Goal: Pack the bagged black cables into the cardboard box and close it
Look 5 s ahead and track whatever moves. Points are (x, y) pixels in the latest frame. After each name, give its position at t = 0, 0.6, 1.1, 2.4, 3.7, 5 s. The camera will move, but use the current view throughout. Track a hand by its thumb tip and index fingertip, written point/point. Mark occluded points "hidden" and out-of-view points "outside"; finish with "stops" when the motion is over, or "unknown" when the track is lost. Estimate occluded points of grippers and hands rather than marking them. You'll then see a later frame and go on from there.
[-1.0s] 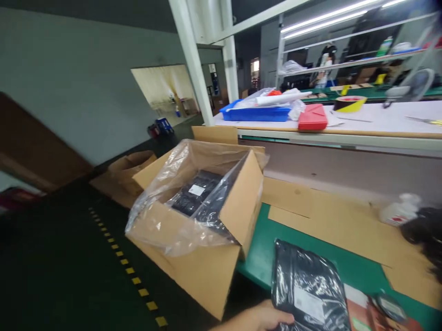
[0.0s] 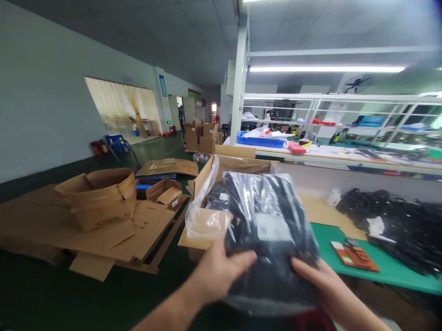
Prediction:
clear bag of black cables: (268, 239) (243, 190) (258, 203) stops
left hand: (255, 258)/(251, 245) (241, 182)/(238, 182) (254, 201)/(252, 203) (242, 203)/(243, 196) (264, 197)/(264, 191) (245, 196)/(242, 190)
right hand: (283, 250)/(274, 238) (251, 190)/(250, 194) (269, 205)/(274, 203) (265, 217)/(264, 217) (256, 216)/(265, 215) (248, 201)/(249, 205)

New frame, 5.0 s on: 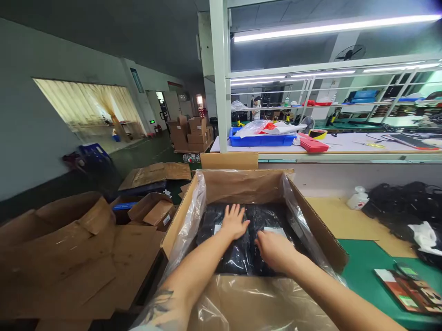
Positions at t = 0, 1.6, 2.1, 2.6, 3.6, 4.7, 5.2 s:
clear bag of black cables: (271, 234) hidden hidden (277, 260) hidden hidden hidden
large cardboard box: (245, 248) (237, 298) (236, 291) (244, 254) stops
clear plastic box liner: (245, 271) (232, 309) (225, 315) (243, 302) (286, 261) (241, 270) (242, 277)
flat cardboard sheet: (321, 208) hidden (266, 215) (229, 217) (244, 227) hidden (235, 238)
left hand: (252, 223)/(246, 210) (201, 201)/(201, 200) (204, 217)/(201, 207) (240, 243)/(263, 220) (291, 231)/(286, 221) (256, 287)/(256, 269) unknown

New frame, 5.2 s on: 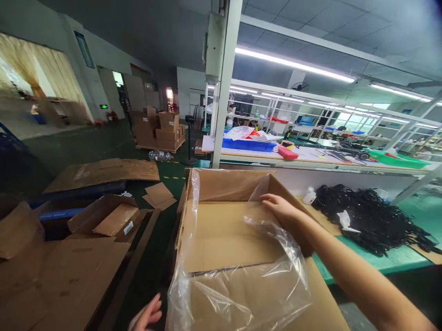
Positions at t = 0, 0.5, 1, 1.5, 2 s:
clear plastic box liner: (242, 271) (242, 261) (247, 243) (244, 245) (243, 252)
right hand: (265, 204)/(261, 201) (237, 232)/(235, 220) (229, 211)/(231, 213) (241, 217)/(244, 221) (243, 218)/(247, 224)

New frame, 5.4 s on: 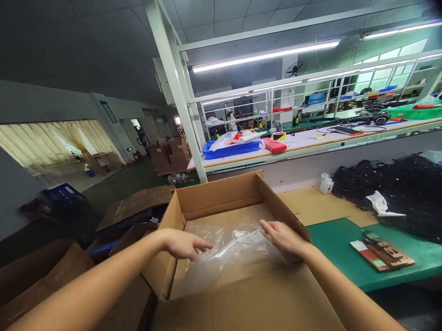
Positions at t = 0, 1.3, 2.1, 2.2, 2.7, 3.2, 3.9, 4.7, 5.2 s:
large cardboard box: (228, 257) (228, 257) (228, 257) (228, 249) (241, 252) (240, 255) (247, 265) (239, 249) (236, 247)
clear plastic box liner: (231, 250) (230, 248) (229, 250) (229, 251) (242, 244) (233, 245) stops
left hand: (194, 265)/(212, 254) (203, 221)/(201, 226) (152, 255)/(137, 244) (150, 265)/(153, 252) (222, 285)/(217, 271) (225, 283)/(218, 268) (153, 322)/(161, 288) (175, 278)/(172, 261) (187, 256)/(176, 253)
right hand: (263, 225)/(264, 237) (247, 214)/(252, 216) (251, 216)/(253, 216) (251, 216)/(253, 216) (245, 219)/(247, 210) (280, 219)/(278, 211) (272, 237)/(284, 216) (292, 233)/(289, 231) (287, 194)/(286, 197)

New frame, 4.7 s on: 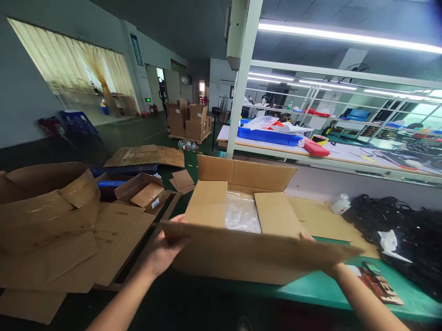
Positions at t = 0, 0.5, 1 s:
left hand: (188, 235)/(183, 218) (194, 218)/(182, 212) unknown
right hand: (302, 235)/(295, 232) (312, 199)/(305, 201) (271, 201)/(274, 206)

